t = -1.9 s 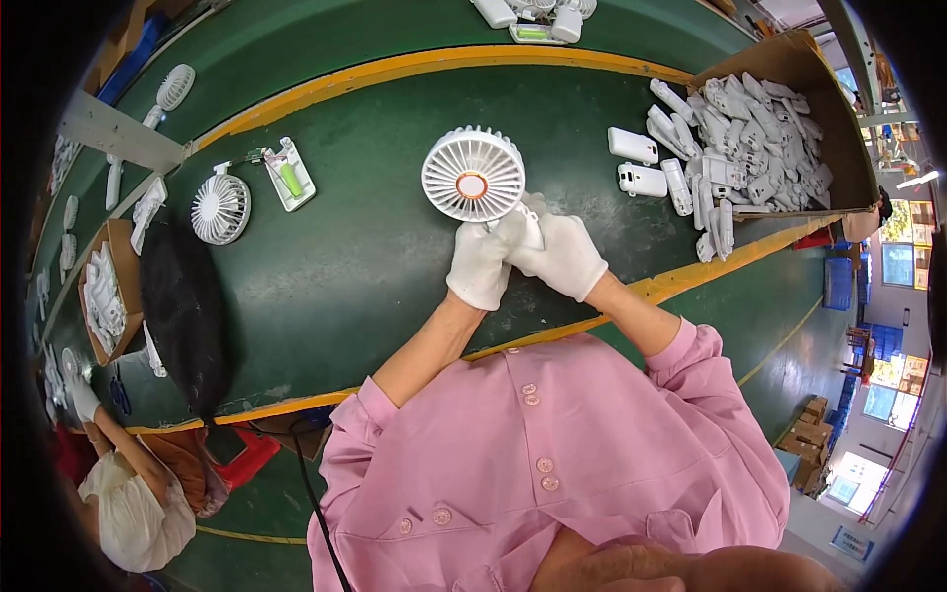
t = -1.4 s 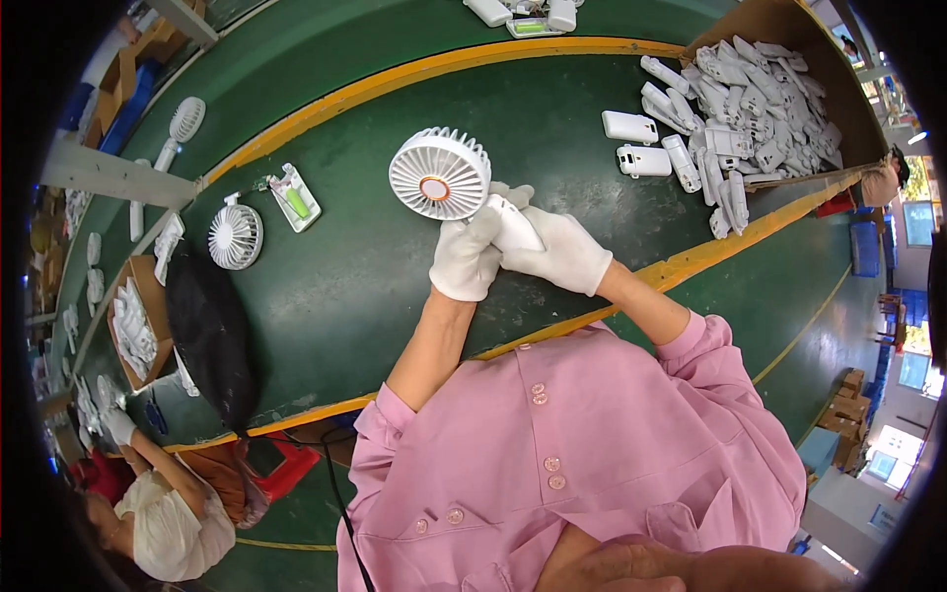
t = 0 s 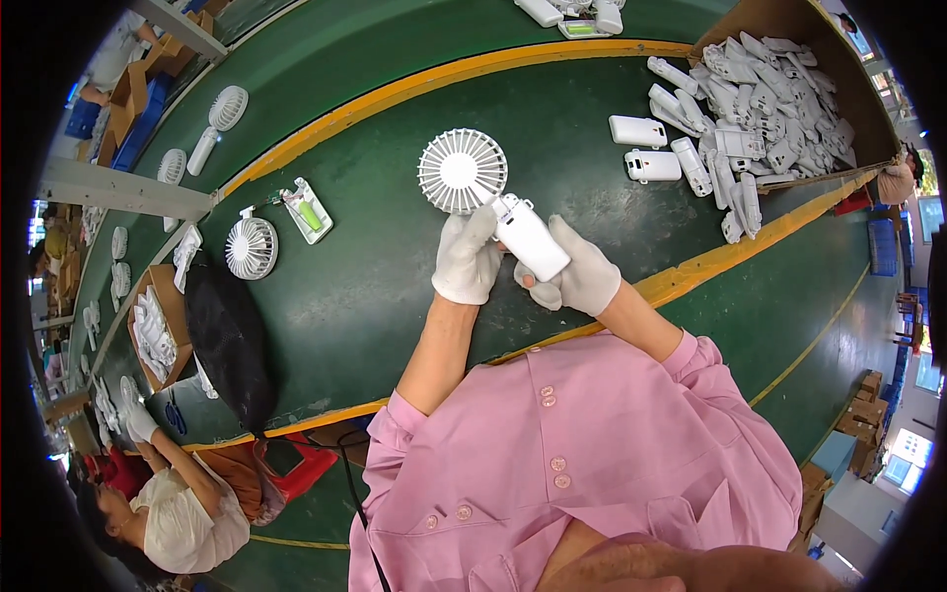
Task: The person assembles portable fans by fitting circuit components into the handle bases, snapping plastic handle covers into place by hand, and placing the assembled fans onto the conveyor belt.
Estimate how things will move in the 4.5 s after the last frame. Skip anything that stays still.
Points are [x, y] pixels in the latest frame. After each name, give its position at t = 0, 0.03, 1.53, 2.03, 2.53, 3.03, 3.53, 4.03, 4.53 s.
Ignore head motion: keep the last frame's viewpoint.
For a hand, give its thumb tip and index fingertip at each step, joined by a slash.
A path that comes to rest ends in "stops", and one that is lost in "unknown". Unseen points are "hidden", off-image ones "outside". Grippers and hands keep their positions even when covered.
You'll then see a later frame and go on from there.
white portable fan: [485, 198] [485, 199] [502, 195] [504, 187] [511, 192] [503, 198] [510, 200] stops
white portable fan with exposed green battery: [579, 16] [579, 16] [614, 1] outside outside [362, 209] stops
white plastic handle cover: [531, 238] [531, 239] [586, 183] stops
left hand: [482, 211]/[504, 196] [482, 211]/[504, 195] [498, 193]/[536, 203] [504, 195]/[542, 203] [501, 194]/[541, 201] [481, 184]/[532, 191] [489, 188]/[539, 200] [496, 193]/[539, 214] [497, 202]/[537, 217]
right hand: [554, 216]/[507, 236] [554, 216]/[507, 237] [622, 19]/[626, 8] [635, 12]/[639, 1] outside [459, 148]/[455, 117] [535, 219]/[536, 210] [535, 224]/[541, 221] [550, 219]/[541, 217]

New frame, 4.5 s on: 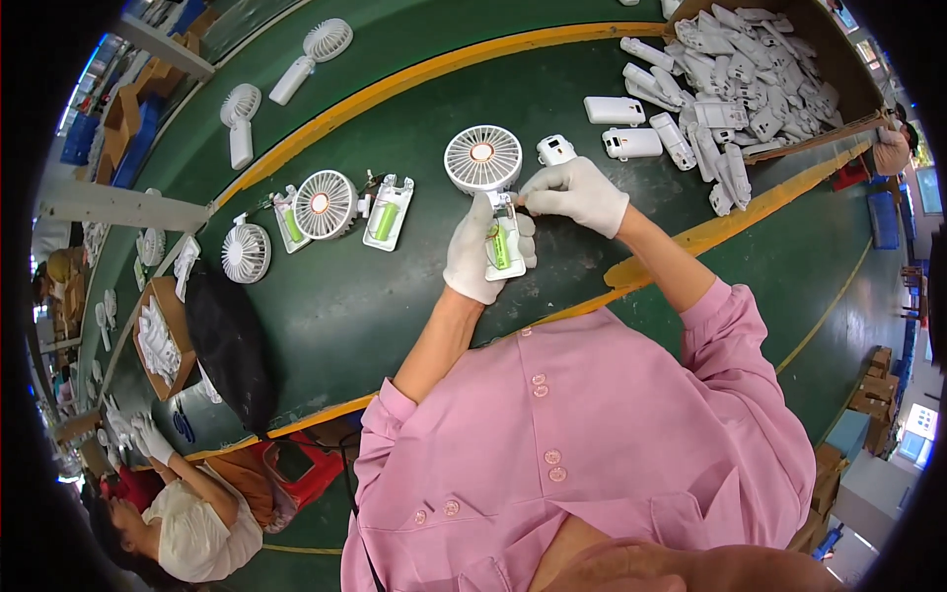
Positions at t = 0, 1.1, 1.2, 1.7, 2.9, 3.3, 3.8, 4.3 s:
white plastic handle cover: [632, 144] [632, 144] [632, 144] [627, 143] [527, 201] [550, 182] [511, 215] [526, 222]
left hand: [475, 190]/[518, 202] [502, 206]/[526, 219] [508, 207]/[527, 218] [497, 198]/[513, 190] [495, 192]/[515, 180] [490, 186]/[518, 179] [463, 178]/[520, 167] [473, 179]/[537, 176]
right hand: [529, 202]/[521, 202] [528, 219]/[531, 212] [525, 218]/[530, 212] [644, 148]/[633, 131] [533, 232]/[545, 185] [552, 215]/[562, 161] [520, 238]/[516, 177] [536, 252]/[523, 182]

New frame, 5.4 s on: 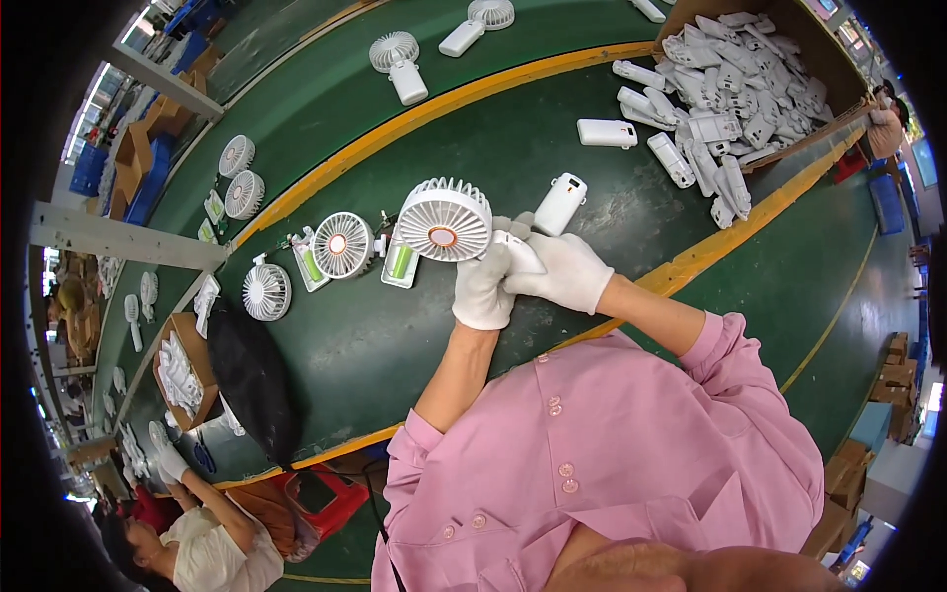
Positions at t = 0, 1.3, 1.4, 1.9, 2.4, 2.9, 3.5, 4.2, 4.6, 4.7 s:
white portable fan: [468, 234] [468, 216] [453, 226] [411, 76] [425, 36] stops
white portable fan: [235, 203] [235, 203] [235, 203] [235, 203] [242, 166] [157, 178] [547, 151] [544, 156] [501, 244] [511, 225]
white plastic handle cover: [518, 255] [521, 240] [507, 242] [427, 81] [445, 49] stops
left hand: [499, 250]/[501, 225] [506, 237]/[507, 211] [475, 232]/[493, 205] [474, 198]/[489, 182] [490, 191]/[506, 175] [491, 197]/[501, 179] [560, 244]/[577, 231] [553, 253]/[557, 233] [544, 234]/[550, 213] [558, 242]/[562, 223]
right hand: [509, 281]/[521, 257] [513, 272]/[515, 248] [506, 265]/[509, 240] [447, 91]/[426, 67] [298, 158]/[311, 115] [344, 121]/[361, 43] [567, 102]/[537, 74] [593, 84]/[559, 54] [537, 202]/[514, 145] [541, 170]/[523, 125]

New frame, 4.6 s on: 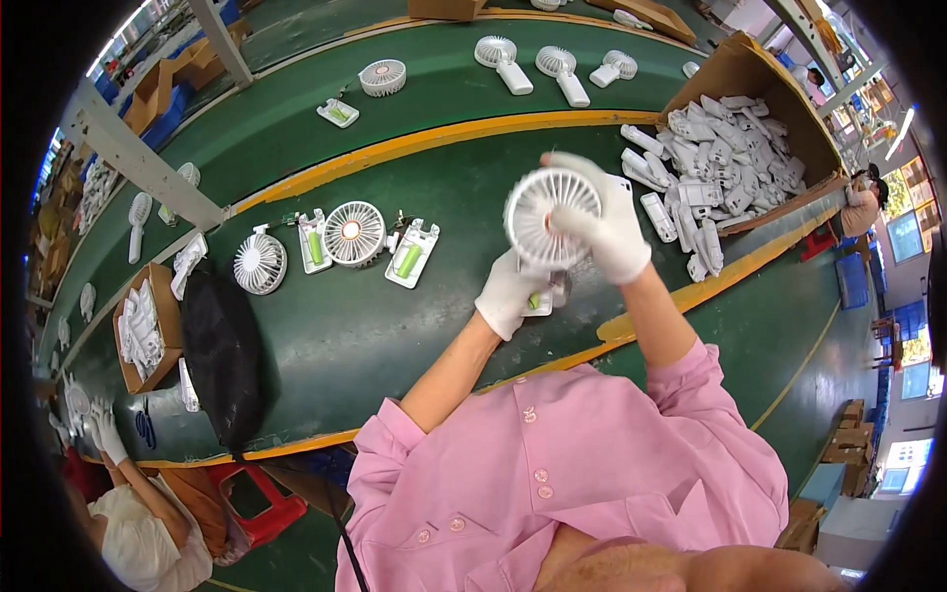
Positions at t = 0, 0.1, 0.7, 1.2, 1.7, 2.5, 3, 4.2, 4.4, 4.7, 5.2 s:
white portable fan: [550, 237] [557, 226] [530, 233] [532, 236] [533, 238] [530, 241] [533, 240] [532, 237] stops
left hand: [550, 259]/[556, 243] [562, 268]/[565, 253] [537, 248]/[550, 264] [538, 248]/[548, 268] [525, 232]/[551, 268] [526, 239]/[549, 267] [506, 228]/[551, 262] [563, 290]/[559, 266] [554, 284]/[544, 262] [554, 283]/[550, 263] [519, 239]/[546, 241]
right hand: [561, 223]/[547, 173] [565, 199]/[553, 160] [574, 236]/[569, 201] [572, 276]/[557, 265] [556, 265]/[544, 252] [555, 273]/[540, 257] [558, 272]/[540, 259] [557, 280]/[537, 260] [552, 282]/[535, 259] [550, 262]/[529, 237] [543, 251]/[522, 206]

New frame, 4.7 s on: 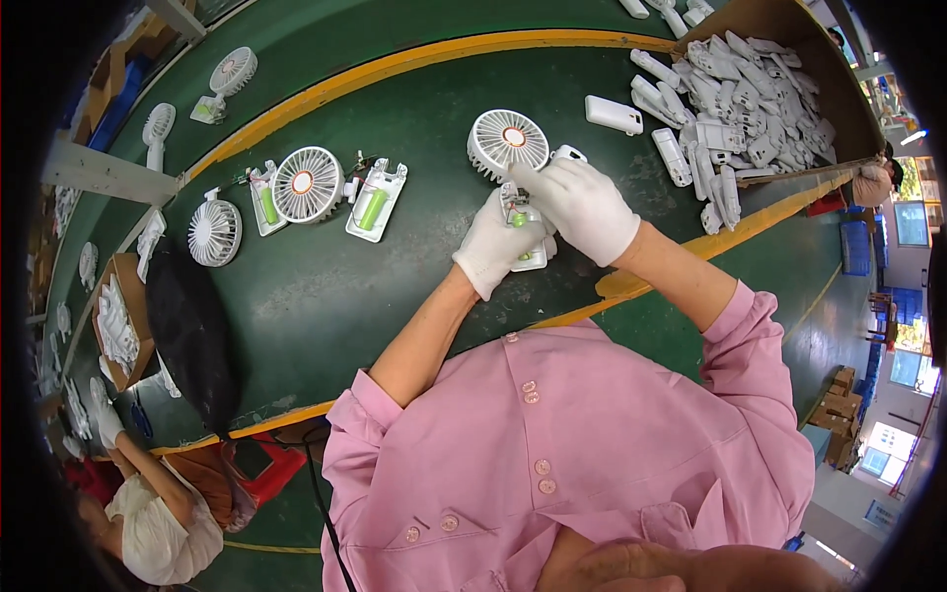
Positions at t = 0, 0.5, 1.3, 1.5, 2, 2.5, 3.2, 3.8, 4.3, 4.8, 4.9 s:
white portable fan: [513, 179] [507, 175] [487, 175] [483, 171] [489, 167] [487, 166] [488, 167] [484, 163] stops
left hand: [545, 228]/[541, 204] [503, 178]/[537, 178] [492, 184]/[508, 191] [487, 180]/[506, 189] [493, 175]/[512, 178] [494, 175]/[510, 178] [499, 176]/[510, 179] [489, 171]/[508, 174] [499, 178]/[511, 177] [491, 175]/[506, 174] [488, 173]/[503, 177]
right hand: [541, 205]/[515, 177] [532, 190]/[506, 138] [589, 152]/[584, 125] [530, 211]/[522, 185] [528, 208]/[519, 185] [533, 204]/[525, 178] [521, 219]/[518, 201] [530, 209]/[525, 185] [516, 221]/[512, 200] [570, 206]/[539, 184] [576, 204]/[543, 183]

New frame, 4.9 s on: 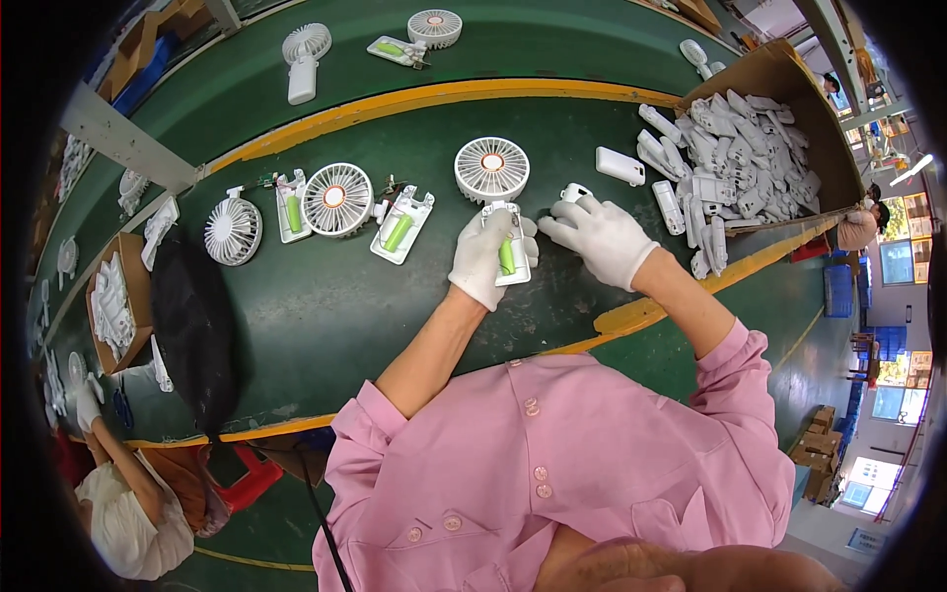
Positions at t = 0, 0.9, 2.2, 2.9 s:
white plastic handle cover: [573, 203] [550, 190] [507, 226] [515, 244]
left hand: [505, 210]/[517, 216] [501, 210]/[515, 212] [466, 195]/[516, 193] [524, 217]/[539, 214]
right hand: [579, 246]/[552, 224] [572, 195]/[572, 154] [520, 258]/[533, 187] [523, 282]/[534, 219]

